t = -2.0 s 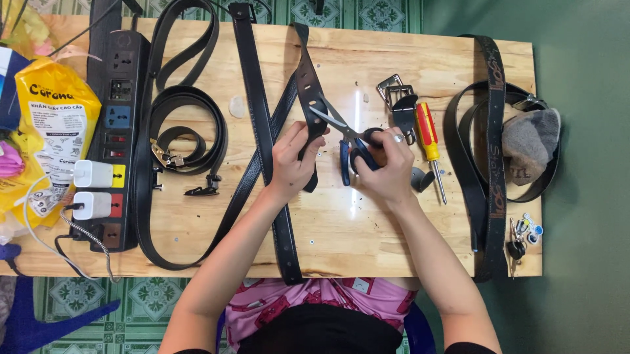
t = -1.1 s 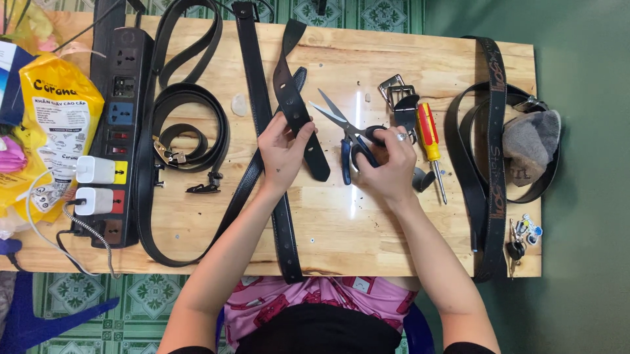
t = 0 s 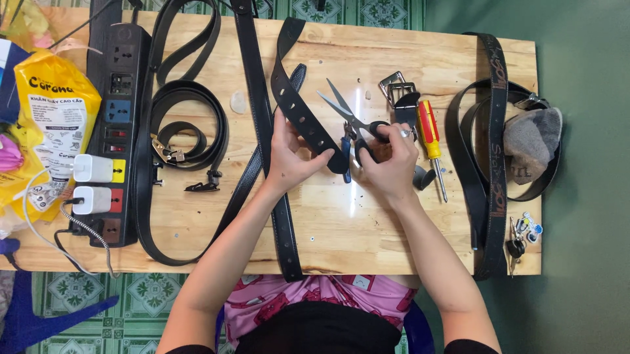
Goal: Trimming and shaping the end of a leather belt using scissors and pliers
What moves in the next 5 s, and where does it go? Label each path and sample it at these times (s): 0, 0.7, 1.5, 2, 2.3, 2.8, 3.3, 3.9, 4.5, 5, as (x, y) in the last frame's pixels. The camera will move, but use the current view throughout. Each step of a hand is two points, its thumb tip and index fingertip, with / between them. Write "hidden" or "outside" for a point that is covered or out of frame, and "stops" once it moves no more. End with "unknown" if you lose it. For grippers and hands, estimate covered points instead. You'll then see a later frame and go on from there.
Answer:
black-handled scissors: (354, 122) (352, 124) (367, 120) (360, 127) (360, 126) (358, 127) (371, 127) (383, 124) (412, 129) (396, 147)
black leather belt with oval holes: (297, 111) (306, 111) (331, 114) (331, 114) (330, 112) (329, 112) (334, 113) (344, 119) (353, 129) (344, 153)
left hand: (332, 150)/(289, 93) (328, 138)/(291, 97) (330, 141)/(330, 148) (328, 139)/(331, 143) (328, 139)/(333, 141) (328, 142)/(332, 139) (325, 144)/(337, 139) (326, 150)/(345, 145) (342, 172)/(360, 153) (326, 136)/(321, 107)
right hand: (363, 145)/(375, 137) (362, 147)/(373, 138) (360, 140)/(374, 138) (356, 144)/(371, 143) (355, 144)/(369, 141) (350, 147)/(365, 144) (352, 149)/(355, 141) (364, 147)/(362, 139) (363, 152)/(377, 142) (353, 205)/(363, 182)

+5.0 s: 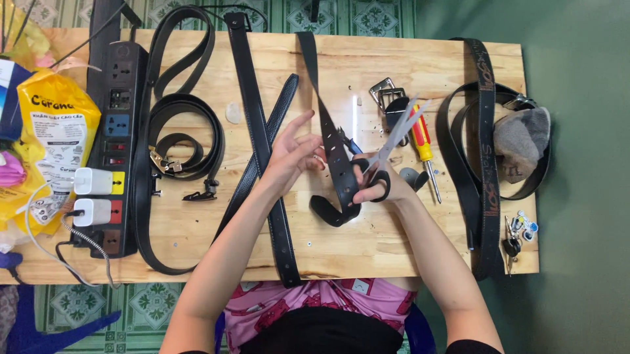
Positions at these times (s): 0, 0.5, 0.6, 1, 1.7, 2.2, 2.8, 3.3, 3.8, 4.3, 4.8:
black-handled scissors: (387, 149) (387, 130) (390, 132) (395, 136) (379, 134) (395, 140) (400, 138) (387, 140) (395, 134) (392, 135) (405, 137)
black leather belt with oval holes: (337, 157) (332, 154) (334, 154) (338, 150) (329, 154) (339, 158) (340, 158) (338, 159) (341, 163) (338, 167) (346, 167)
left hand: (318, 142)/(313, 114) (332, 173)/(325, 123) (336, 178)/(327, 128) (340, 178)/(336, 133) (333, 161)/(324, 125) (346, 173)/(344, 142) (345, 171)/(347, 151) (347, 164)/(348, 147) (344, 169)/(341, 145) (335, 154)/(335, 125) (345, 170)/(345, 163)
right hand: (347, 208)/(356, 185) (348, 166)/(352, 157) (347, 162)/(355, 150) (340, 162)/(355, 148) (338, 165)/(350, 155) (343, 165)/(360, 155) (344, 157)/(360, 151) (341, 161)/(356, 154) (345, 157)/(362, 150) (342, 158)/(359, 150) (351, 151)/(371, 145)

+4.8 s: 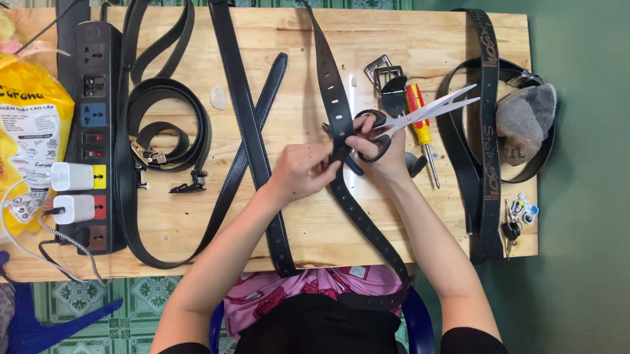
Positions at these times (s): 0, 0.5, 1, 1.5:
left hand: (338, 159)/(337, 152) (337, 160)/(326, 114) (341, 172)/(340, 130) (337, 161)/(333, 142)
right hand: (344, 138)/(366, 131) (341, 142)/(363, 134) (348, 135)/(371, 129) (339, 151)/(358, 144)

